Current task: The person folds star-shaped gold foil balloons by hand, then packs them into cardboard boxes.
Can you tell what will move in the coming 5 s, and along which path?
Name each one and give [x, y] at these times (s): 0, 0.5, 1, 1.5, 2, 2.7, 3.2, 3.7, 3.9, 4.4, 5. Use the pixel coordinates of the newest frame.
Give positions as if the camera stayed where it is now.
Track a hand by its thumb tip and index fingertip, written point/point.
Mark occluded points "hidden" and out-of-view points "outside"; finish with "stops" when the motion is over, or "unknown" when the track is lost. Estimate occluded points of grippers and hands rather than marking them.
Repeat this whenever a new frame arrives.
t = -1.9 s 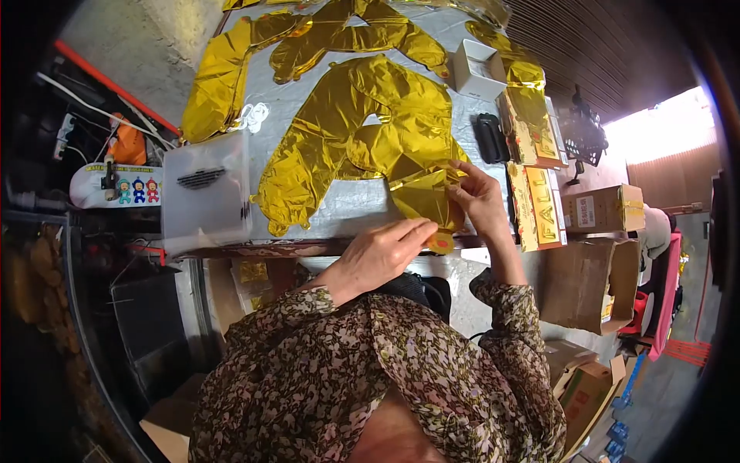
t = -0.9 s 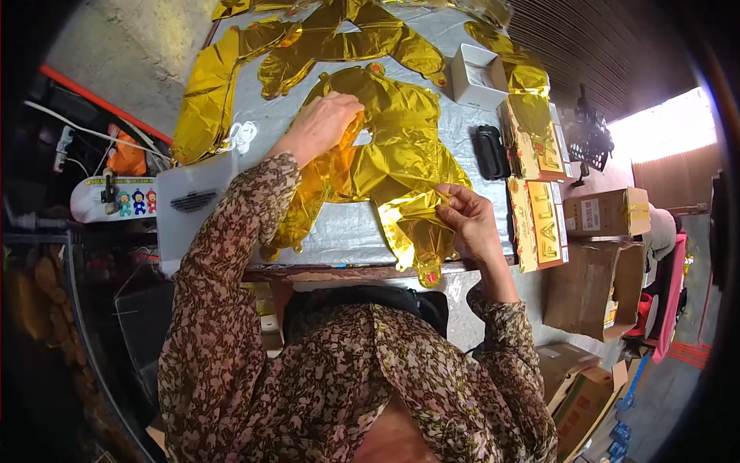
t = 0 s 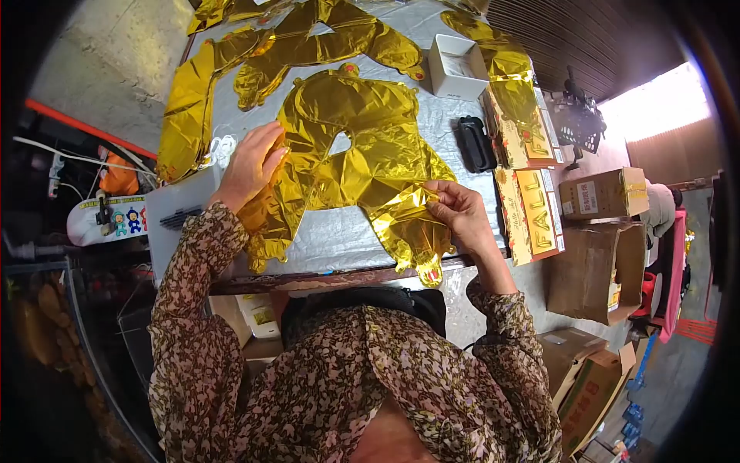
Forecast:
gold foil letter A balloon: [347, 162] [344, 161] [345, 160] [352, 166] [345, 170] [350, 170] [330, 171] [326, 166] stops
left hand: [281, 151]/[280, 129] [324, 127]/[332, 110] [334, 120]/[341, 108] [340, 118]/[346, 104] [360, 137]/[362, 109] [359, 137]/[363, 105] [344, 135]/[359, 101] [336, 119]/[354, 105] [335, 120]/[349, 107] [339, 91]/[349, 87] [369, 87]/[355, 75]
right hand: [430, 204]/[423, 187] [428, 206]/[423, 188] [428, 203]/[424, 186] [436, 187]/[458, 159] [423, 194]/[451, 175] [429, 192]/[438, 183] [355, 176]/[359, 160] [381, 151]/[379, 123] [359, 156]/[362, 125] [349, 164]/[356, 132] [347, 169]/[355, 134]

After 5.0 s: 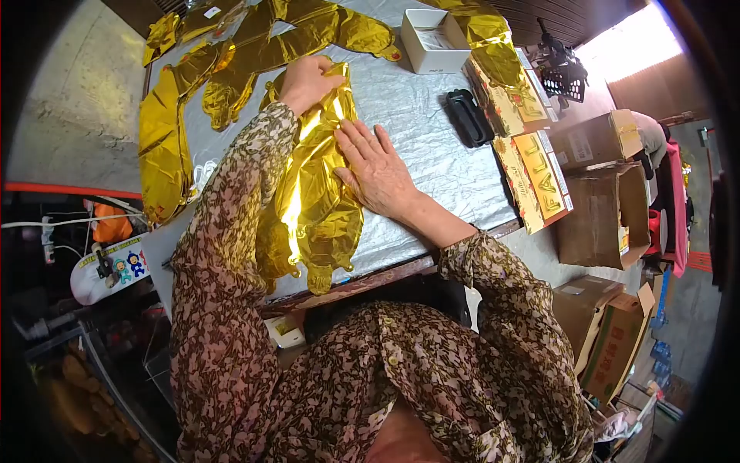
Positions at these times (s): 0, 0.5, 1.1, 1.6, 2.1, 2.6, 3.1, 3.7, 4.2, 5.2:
gold foil letter A balloon: [312, 169] [298, 174] [295, 186] [302, 184] [320, 179] [328, 173] [326, 174] [327, 184] [326, 182] [330, 178]
left hand: [345, 78]/[327, 69] [245, 97]/[241, 96] [264, 167]/[242, 157] [270, 175]/[247, 171] [297, 124]/[289, 101] [344, 102]/[355, 84] [349, 97]/[356, 79] [357, 104]/[365, 86] [355, 104]/[363, 88] [334, 162]/[337, 144]
right hand: [340, 170]/[342, 131] [337, 174]/[339, 134] [340, 172]/[338, 133] [343, 172]/[342, 133] [366, 169]/[365, 131] [368, 169]/[363, 130] [368, 169]/[359, 131] [364, 174]/[357, 136] [340, 227]/[330, 185] [369, 124]/[360, 99]

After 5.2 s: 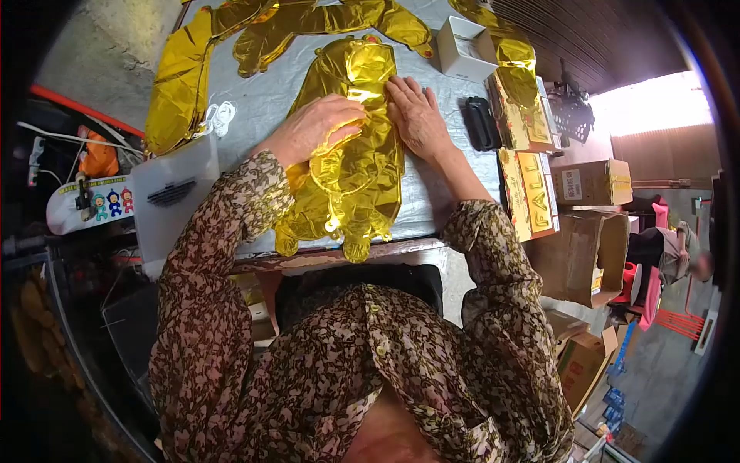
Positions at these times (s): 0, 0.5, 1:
left hand: [355, 130]/[361, 114] [355, 119]/[355, 95] [377, 101]/[384, 70]

